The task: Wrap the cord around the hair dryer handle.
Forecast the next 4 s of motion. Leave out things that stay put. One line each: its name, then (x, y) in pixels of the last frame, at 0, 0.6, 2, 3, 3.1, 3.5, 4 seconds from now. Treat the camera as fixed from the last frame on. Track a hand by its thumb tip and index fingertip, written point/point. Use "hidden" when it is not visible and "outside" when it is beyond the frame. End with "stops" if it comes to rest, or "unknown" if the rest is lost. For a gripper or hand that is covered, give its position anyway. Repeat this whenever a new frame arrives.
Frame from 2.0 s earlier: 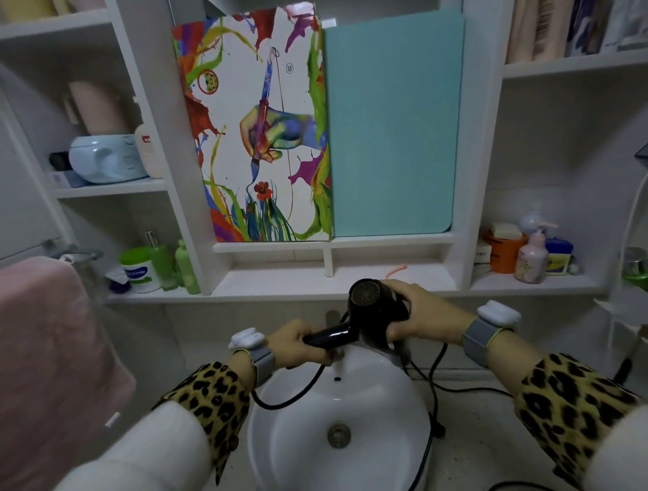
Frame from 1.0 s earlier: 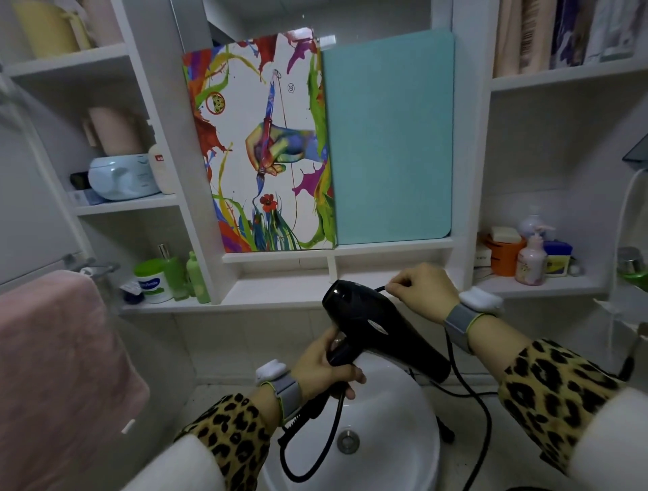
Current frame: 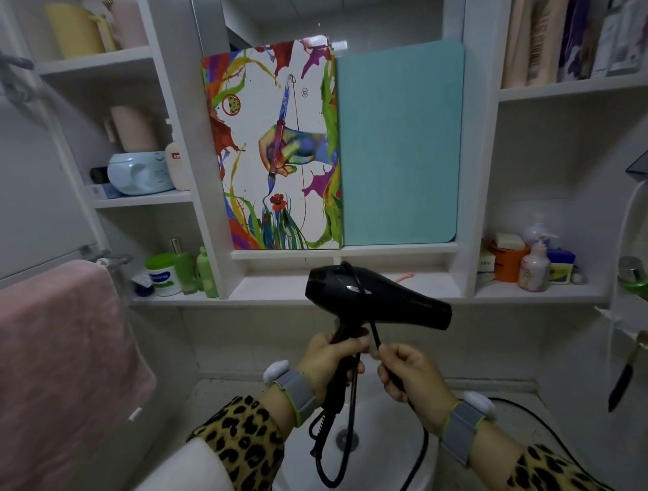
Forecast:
black hair dryer with cord: (359, 302) (365, 393) (371, 307) (366, 347) (364, 345) (364, 334) (352, 305)
left hand: (369, 343)/(367, 346) (310, 395)/(324, 386) (379, 347)/(376, 351) (342, 385)/(347, 361) (342, 384)/(345, 359) (345, 372)/(343, 348) (367, 344)/(364, 351)
right hand: (381, 347)/(375, 363) (380, 356)/(388, 361) (394, 331)/(378, 353) (393, 325)/(397, 332) (398, 319)/(401, 326) (390, 296)/(390, 310) (382, 296)/(375, 316)

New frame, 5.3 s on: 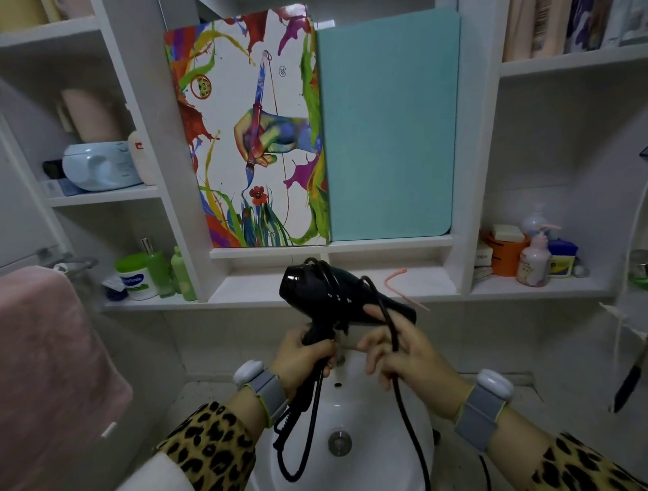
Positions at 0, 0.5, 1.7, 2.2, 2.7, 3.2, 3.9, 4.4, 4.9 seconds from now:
black hair dryer with cord: (330, 302) (364, 334) (358, 305) (392, 418) (352, 396) (353, 330) (377, 388) (358, 399) (372, 344)
left hand: (335, 349)/(331, 348) (345, 379)/(346, 371) (368, 351)/(366, 352) (330, 440)/(337, 442) (313, 395)/(309, 387) (342, 382)/(336, 380) (328, 413)/(332, 410) (328, 364)/(330, 362) (343, 383)/(338, 385)
right hand: (375, 356)/(364, 311) (402, 241)/(389, 263) (379, 348)/(371, 375) (395, 387)/(422, 405) (374, 360)/(403, 381) (375, 392)/(373, 400) (388, 381)/(391, 394) (365, 364)/(374, 374) (365, 372)/(357, 366)

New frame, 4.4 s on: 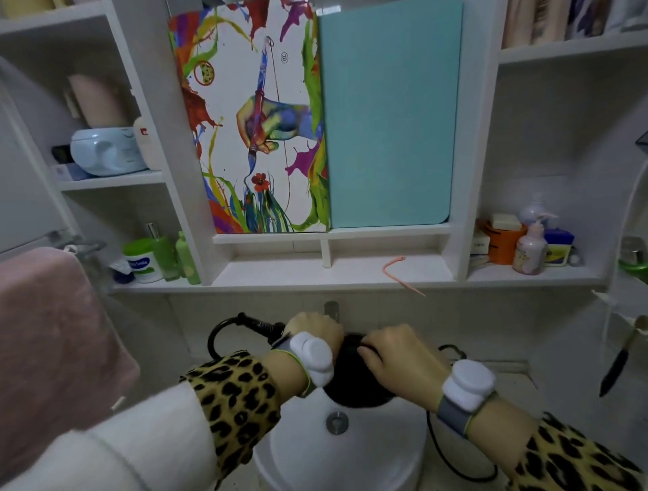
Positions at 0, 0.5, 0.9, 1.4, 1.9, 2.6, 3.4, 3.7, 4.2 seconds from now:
black hair dryer with cord: (352, 375) (367, 324) (370, 307) (375, 393) (363, 370) (359, 284) (368, 338) (382, 403) (399, 347)
left hand: (324, 343)/(327, 341) (339, 360)/(334, 362) (351, 356)/(347, 352) (313, 389)/(316, 376) (326, 347)/(328, 347) (348, 344)/(346, 334) (331, 367)/(344, 342) (357, 342)/(350, 340) (363, 307)/(363, 320)
right hand: (359, 341)/(368, 352) (359, 349)/(352, 344) (360, 365)/(345, 380) (379, 364)/(371, 366) (352, 326)/(354, 334) (366, 346)/(358, 356) (374, 352)/(377, 360) (375, 343)/(380, 347) (394, 301)/(396, 315)

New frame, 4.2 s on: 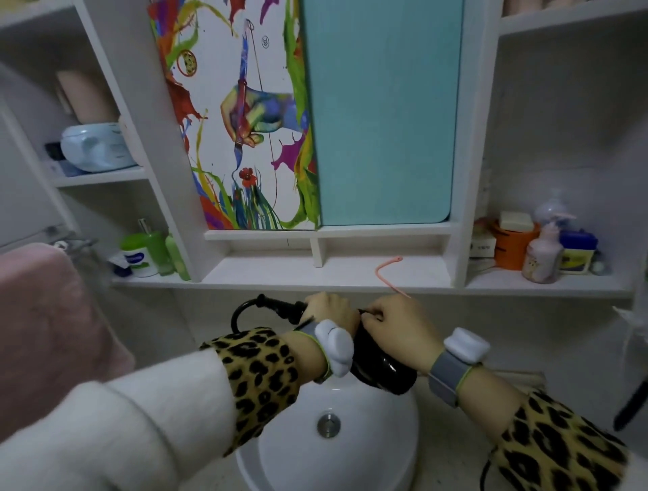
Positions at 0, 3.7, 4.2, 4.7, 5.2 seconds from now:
black hair dryer with cord: (373, 362) (347, 424) (359, 440) (360, 395) (346, 325)
left hand: (339, 315)/(338, 329) (281, 376)/(278, 367) (319, 370)/(314, 373) (303, 364)/(309, 365) (325, 391)/(316, 394)

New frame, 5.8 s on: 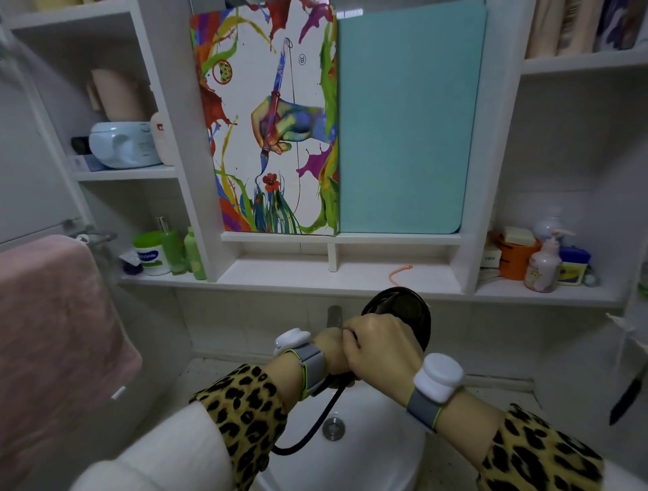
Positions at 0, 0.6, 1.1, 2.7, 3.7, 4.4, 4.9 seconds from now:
black hair dryer with cord: (393, 314) (367, 300) (374, 309) (408, 392) (389, 316) (370, 298) (382, 299)
left hand: (355, 350)/(352, 350) (364, 351)/(358, 349) (359, 371)/(356, 358) (352, 398)/(350, 384) (384, 366)/(387, 363) (398, 329)/(403, 332) (410, 325)/(420, 341)
right hand: (346, 326)/(346, 336) (372, 366)/(360, 363) (380, 365)/(376, 365) (386, 336)/(395, 334) (393, 354)/(392, 343) (399, 352)/(401, 358) (411, 357)/(392, 359)

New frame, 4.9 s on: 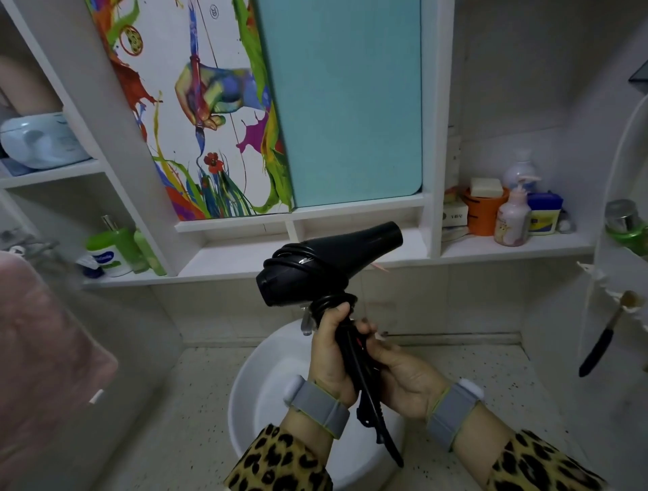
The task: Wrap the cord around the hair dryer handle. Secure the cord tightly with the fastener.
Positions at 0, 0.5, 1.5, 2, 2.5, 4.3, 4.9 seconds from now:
black hair dryer with cord: (326, 278) (274, 271) (301, 281) (422, 316) (464, 335) (471, 390) (467, 391)
orange cord fastener: (378, 266) (378, 266) (363, 273) hidden hidden hidden hidden
left hand: (353, 304)/(365, 320) (315, 281)/(317, 292) (330, 305)/(328, 318) (432, 341)/(436, 345) (451, 365)/(462, 377) (464, 442)/(447, 437) (448, 455)/(440, 448)
right hand: (360, 337)/(344, 339) (393, 300)/(387, 295) (382, 251)/(382, 257) (428, 313)/(388, 338) (451, 343)/(434, 360) (457, 394)/(507, 404) (453, 392)/(512, 402)

